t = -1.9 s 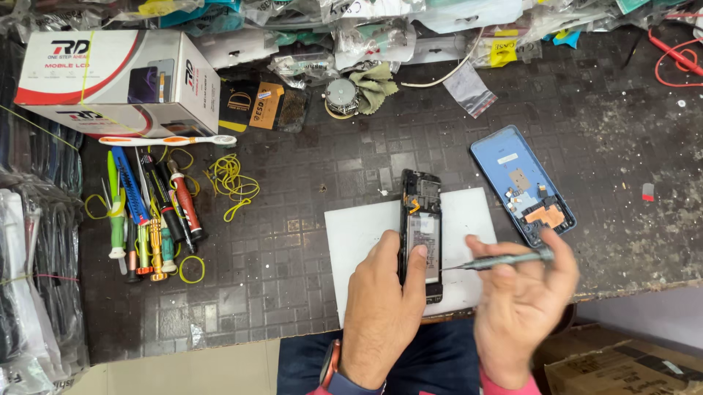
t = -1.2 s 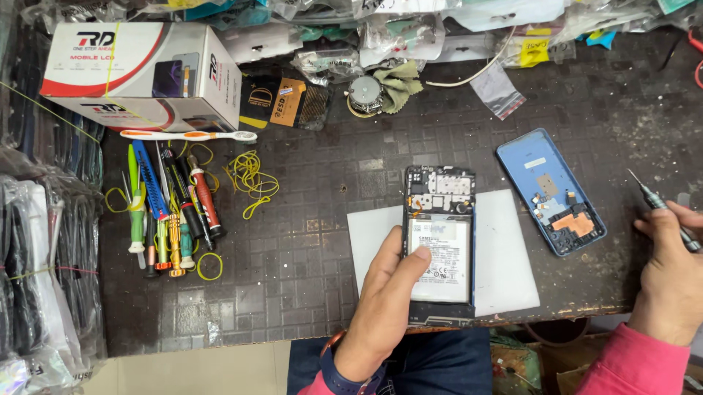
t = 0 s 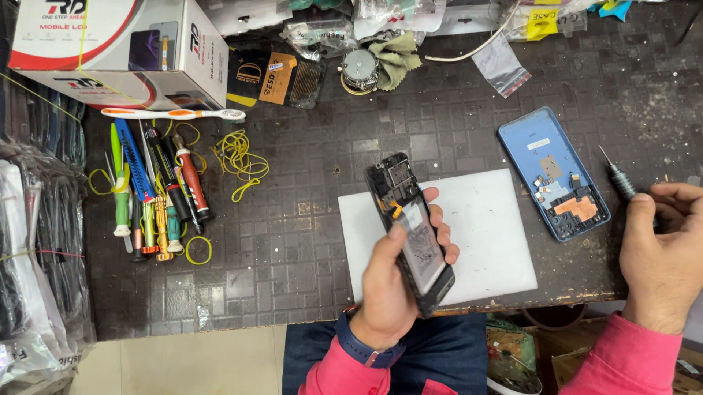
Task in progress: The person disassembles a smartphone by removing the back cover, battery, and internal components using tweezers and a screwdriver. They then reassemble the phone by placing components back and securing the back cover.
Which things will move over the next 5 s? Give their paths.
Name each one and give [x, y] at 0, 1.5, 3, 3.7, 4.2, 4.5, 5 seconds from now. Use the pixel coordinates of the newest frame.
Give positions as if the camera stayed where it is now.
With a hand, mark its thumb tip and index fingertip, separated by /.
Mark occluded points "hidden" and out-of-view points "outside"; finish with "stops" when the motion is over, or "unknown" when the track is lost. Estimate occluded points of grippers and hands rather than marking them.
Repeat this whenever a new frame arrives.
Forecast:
black speaker module: [438, 291] [454, 301] [444, 302] [461, 292] [582, 216] [584, 177] [567, 175]
tiny round vibration motor: hidden hidden hidden hidden [408, 194] [416, 203] [419, 202]
left hand: [398, 227]/[432, 192] [451, 252]/[429, 205] [432, 240]/[421, 204] [402, 234]/[425, 196] [405, 237]/[425, 189] [403, 255]/[443, 195] [372, 227]/[447, 198]
right hand: [642, 196]/[661, 190] [469, 313]/[466, 287] [463, 293]/[459, 276] [470, 307]/[472, 291] [580, 226]/[600, 219] [579, 191]/[598, 181] [565, 187]/[584, 186]

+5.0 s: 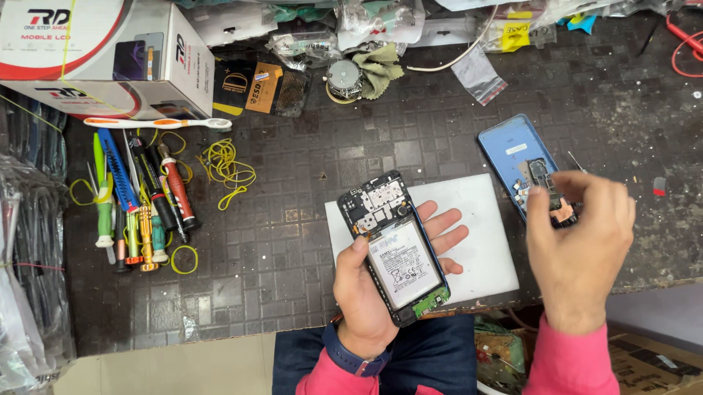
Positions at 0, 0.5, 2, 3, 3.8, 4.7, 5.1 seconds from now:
black smartphone chassis: [394, 248] [396, 248] [414, 256] [407, 249] [412, 251] [417, 249] [420, 250]
white phone battery: [402, 263] [406, 266] [415, 280] [466, 315] [549, 177] [540, 182] [540, 182]
tiny round vibration motor: [402, 210] [411, 213] hidden [420, 214] [428, 213] [433, 214] [438, 214]
left hand: [356, 235]/[430, 204] [361, 240]/[431, 203] [378, 234]/[421, 223] [365, 222]/[446, 212] [374, 220]/[451, 215] [379, 219]/[454, 216] [384, 221]/[449, 218]
right hand: [541, 192]/[558, 191] [433, 256]/[446, 238] [437, 260]/[424, 231] [490, 315]/[503, 307] [572, 151]/[580, 137] [492, 203]/[490, 192] [461, 229]/[449, 204]

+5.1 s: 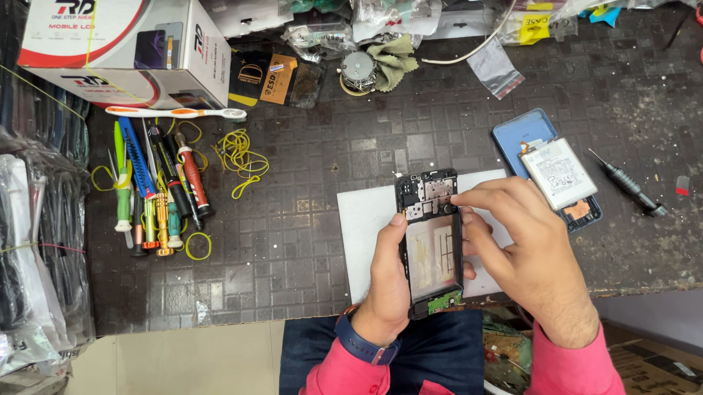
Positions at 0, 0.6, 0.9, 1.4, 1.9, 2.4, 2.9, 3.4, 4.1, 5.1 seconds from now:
green circuit board with blue cable: [444, 301] [441, 300] [444, 301] [479, 285] [514, 248] [570, 206] [573, 187] stops
left hand: [395, 213]/[460, 211] [390, 211]/[463, 207] [389, 211]/[464, 209] [389, 211]/[463, 208] [387, 211]/[463, 207] [382, 212]/[466, 208] [382, 209]/[466, 206] [396, 218]/[452, 207] [398, 218]/[445, 209] [402, 218]/[444, 207]
right hand: [473, 222]/[461, 197] [480, 224]/[485, 214] [507, 247]/[515, 243] [556, 265]/[563, 262] [688, 230]/[641, 235] [657, 139]/[650, 137] [622, 153]/[638, 139] [459, 215]/[462, 203] [455, 212]/[460, 206] [460, 215]/[461, 210]

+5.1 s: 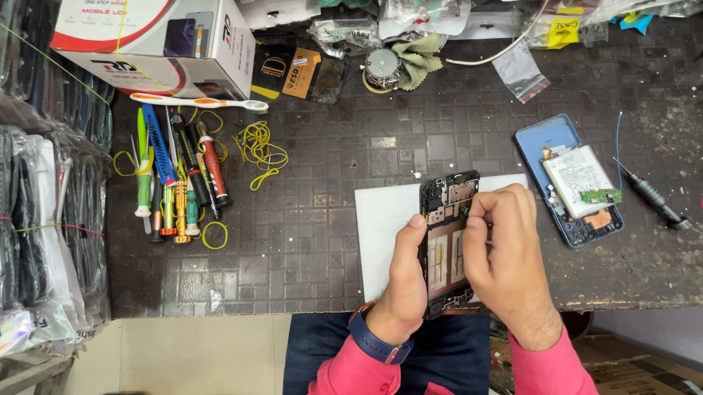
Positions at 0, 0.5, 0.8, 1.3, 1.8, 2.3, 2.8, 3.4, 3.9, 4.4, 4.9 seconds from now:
black smartphone chassis: [447, 244] [447, 245] [446, 243] [447, 247] [453, 228] [459, 239] [452, 232] [451, 232] [448, 232] [429, 258] [417, 264]
silver tweezers: [141, 184] [141, 184] [141, 184] [141, 184] [141, 184] hidden hidden hidden [31, 184] [565, 312] [523, 303]
lime green pen: [143, 137] [143, 137] [143, 137] [143, 137] [143, 137] [134, 167] [126, 195] [106, 119] [113, 171] stops
tiny round vibration motor: hidden [464, 214] [463, 210] [459, 211] [461, 207] [464, 204] [467, 200] [467, 201] [461, 205] [449, 224] [424, 233]
left hand: [415, 218]/[458, 210] [408, 213]/[485, 218] [408, 211]/[483, 215] [407, 206]/[477, 209] [415, 199]/[478, 208] [428, 190]/[493, 205] [426, 194]/[493, 211] [421, 198]/[492, 218] [414, 192]/[476, 199] [386, 204]/[460, 208] [345, 232]/[435, 227]

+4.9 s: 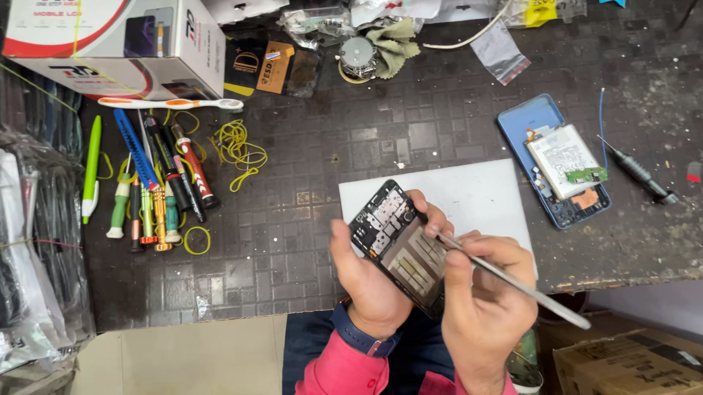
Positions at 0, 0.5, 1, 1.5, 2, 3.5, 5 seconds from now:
silver tweezers: [511, 280] [477, 269] [474, 263] [464, 294] [464, 300] stops
tiny round vibration motor: [409, 216] [394, 221] [393, 225] hidden hidden hidden hidden
left hand: [329, 220]/[420, 210] [328, 233]/[395, 215] [342, 244]/[394, 219] [358, 255]/[390, 228] [357, 258]/[392, 232] [357, 263]/[392, 232] [353, 266]/[389, 236]
right hand: [453, 255]/[472, 247] [425, 250]/[447, 244] [425, 245]/[440, 239] [418, 262]/[434, 258] [423, 268]/[440, 267] [421, 260]/[434, 254] [419, 263]/[437, 257]

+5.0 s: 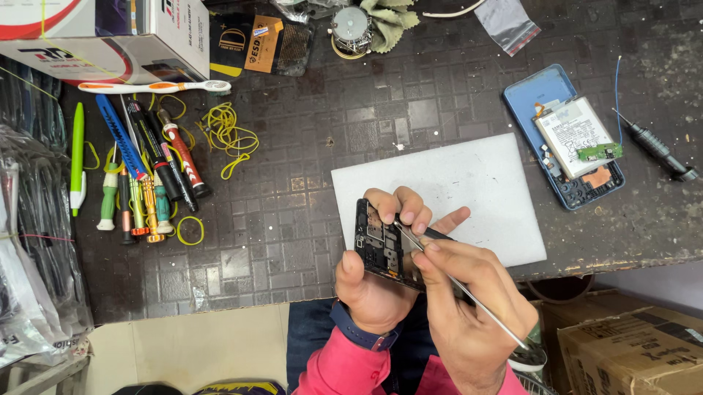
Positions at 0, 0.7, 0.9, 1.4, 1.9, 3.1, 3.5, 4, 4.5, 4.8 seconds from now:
silver tweezers: [461, 287] [481, 257] [483, 248] [485, 244] [488, 247] [636, 197] [625, 181] [642, 188] [671, 194] [674, 210]
tiny round vibration motor: hidden [396, 224] [398, 221] [400, 220] [405, 223] [564, 151] [564, 134] [576, 139] hidden hidden
left hand: [346, 257]/[386, 223] [345, 263]/[385, 226] [347, 266]/[386, 226] [348, 270]/[387, 225] [347, 265]/[389, 221] [339, 243]/[388, 214] [335, 236]/[389, 210] [323, 218]/[403, 180] [325, 214]/[405, 168] [327, 218]/[394, 164]
right hand: [418, 251]/[438, 245] [439, 244]/[448, 237] [445, 238]/[450, 233] [452, 236]/[454, 233] [459, 239]/[462, 233] [597, 173]/[611, 176] [588, 159]/[605, 157] [605, 159]/[620, 158] [629, 170]/[641, 171] [663, 188]/[651, 189]

